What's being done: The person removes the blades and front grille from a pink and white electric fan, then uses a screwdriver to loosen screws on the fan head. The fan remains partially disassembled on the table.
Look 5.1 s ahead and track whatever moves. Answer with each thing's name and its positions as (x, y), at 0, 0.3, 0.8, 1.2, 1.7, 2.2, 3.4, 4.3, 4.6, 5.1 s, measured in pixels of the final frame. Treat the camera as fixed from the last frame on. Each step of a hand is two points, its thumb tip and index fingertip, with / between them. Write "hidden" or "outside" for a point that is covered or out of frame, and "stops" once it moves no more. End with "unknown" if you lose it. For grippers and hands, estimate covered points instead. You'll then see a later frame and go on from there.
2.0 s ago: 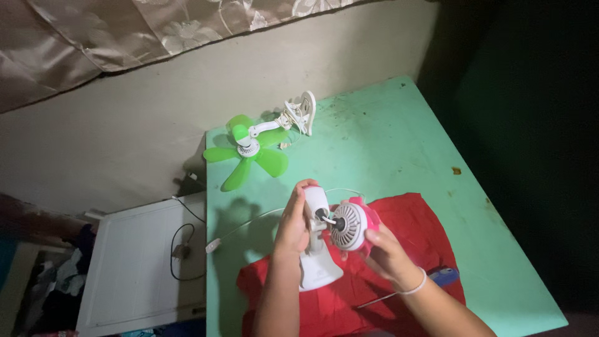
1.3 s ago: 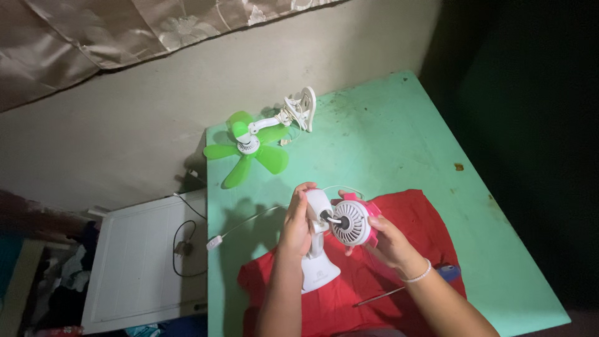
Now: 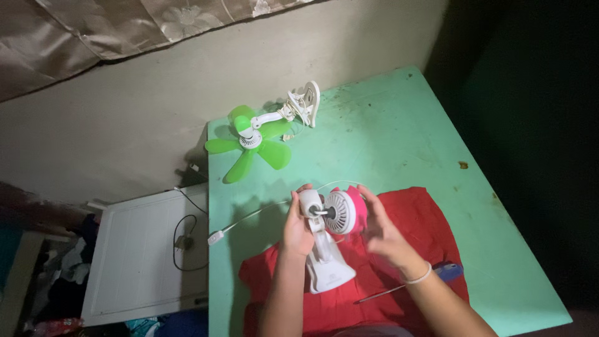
pink and white clip fan: (320, 229) (324, 235) (325, 238) (324, 241) (323, 227) (319, 221) (335, 258) (338, 270) (332, 251) (305, 227)
left hand: (292, 194)/(309, 187) (295, 197)/(314, 189) (289, 210)/(304, 194) (289, 212)/(302, 196) (296, 204)/(291, 193) (325, 224)/(321, 214) (328, 265)/(324, 236) (337, 270)/(332, 250) (327, 249)/(317, 224) (281, 198)/(284, 193)
right hand: (369, 248)/(360, 190) (363, 242)/(359, 192) (390, 226)/(352, 200) (386, 233)/(352, 200) (347, 211)/(348, 186) (346, 202)/(345, 187) (372, 250)/(363, 221) (376, 274)/(364, 246) (366, 246)/(351, 211) (367, 274)/(366, 259)

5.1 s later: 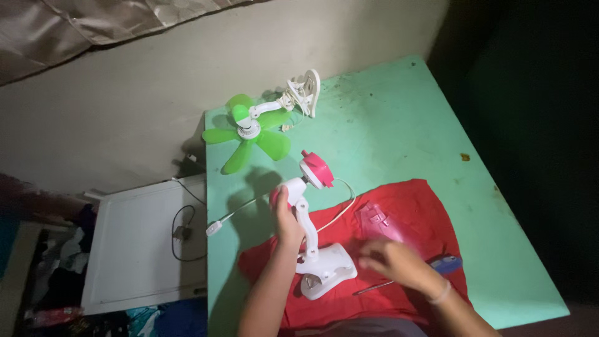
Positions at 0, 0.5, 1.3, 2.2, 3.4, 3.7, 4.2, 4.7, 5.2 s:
pink and white clip fan: (305, 218) (299, 209) (320, 202) (310, 194) (324, 204) (324, 198) (329, 207) (336, 208) (320, 213)
blue-handled screwdriver: (432, 268) (417, 285) (404, 250) (342, 216) (428, 230) (401, 230) (404, 226) (404, 223) (397, 222)
left hand: (281, 189)/(284, 184) (267, 180)/(270, 174) (325, 169)/(322, 168) (312, 241)/(297, 234) (330, 270)/(314, 258) (324, 254)/(310, 251) (334, 270)/(312, 261) (354, 277)/(326, 267) (290, 250)/(293, 250)
right hand: (366, 266)/(366, 251) (425, 293)/(419, 280) (412, 274)/(406, 253) (336, 237)/(334, 220) (476, 228)/(477, 222) (446, 231)/(449, 222) (449, 229)/(452, 222) (449, 227)/(454, 220) (442, 228)/(448, 221)

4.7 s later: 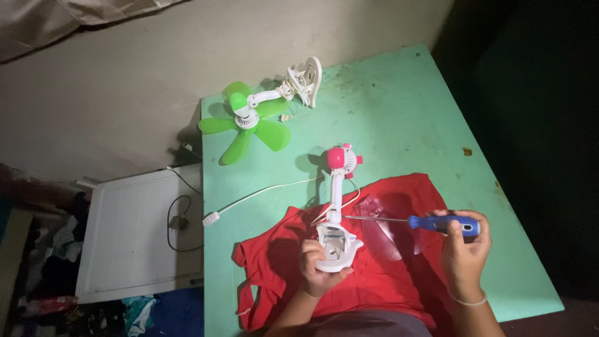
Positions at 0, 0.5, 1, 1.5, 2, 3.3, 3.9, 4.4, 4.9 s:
pink and white clip fan: (336, 198) (319, 203) (325, 205) (324, 204) (325, 206) (328, 204) (331, 201) stops
blue-handled screwdriver: (413, 222) (406, 223) (386, 214) (374, 214) (362, 210) (373, 227) (353, 227) (375, 226) (378, 230)
left hand: (353, 269)/(325, 258) (288, 239)/(291, 239) (315, 236)/(314, 205) (339, 239)/(329, 204) (345, 240)/(337, 205) (347, 238)/(340, 203) (362, 222)/(353, 209) (338, 228)/(339, 198) (341, 218)/(330, 196)
right hand: (452, 220)/(457, 213) (444, 221)/(451, 214) (413, 193)/(421, 189) (384, 194)/(390, 192) (356, 193)/(363, 194) (365, 216)/(373, 218) (335, 224)/(344, 225) (383, 231)/(386, 224) (381, 229)/(382, 236)

